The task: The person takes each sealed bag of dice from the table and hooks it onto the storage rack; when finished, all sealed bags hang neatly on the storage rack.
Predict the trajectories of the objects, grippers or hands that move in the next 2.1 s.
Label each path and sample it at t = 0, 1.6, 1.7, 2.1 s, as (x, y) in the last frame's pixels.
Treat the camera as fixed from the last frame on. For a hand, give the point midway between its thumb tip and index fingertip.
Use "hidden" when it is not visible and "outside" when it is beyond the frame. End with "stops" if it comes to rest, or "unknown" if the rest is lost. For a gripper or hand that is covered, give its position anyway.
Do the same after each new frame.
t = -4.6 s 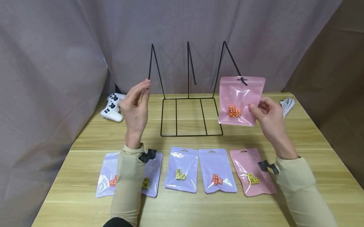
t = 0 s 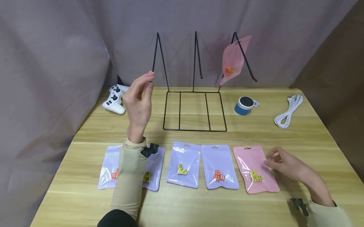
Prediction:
pink bag with yellow dice: (255, 169) (258, 143) (256, 141) hidden
right hand: (271, 159) (275, 140) (273, 138) unknown

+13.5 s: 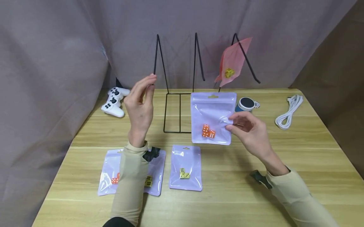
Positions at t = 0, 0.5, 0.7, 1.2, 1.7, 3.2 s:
purple bag with orange dice: (213, 119) (208, 108) (206, 106) (203, 100) (203, 92) (198, 71)
right hand: (234, 123) (230, 114) (228, 112) (225, 106) (223, 98) (215, 76)

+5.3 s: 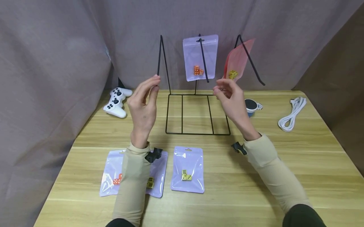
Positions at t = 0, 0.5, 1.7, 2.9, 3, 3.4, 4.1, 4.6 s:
purple bag with yellow dice: (188, 170) (188, 170) (188, 170) (188, 168) (190, 166) (195, 162) (198, 149) (197, 136)
right hand: (221, 86) (219, 110) (210, 164) (207, 170) (207, 170) (210, 167) (214, 158) (216, 146)

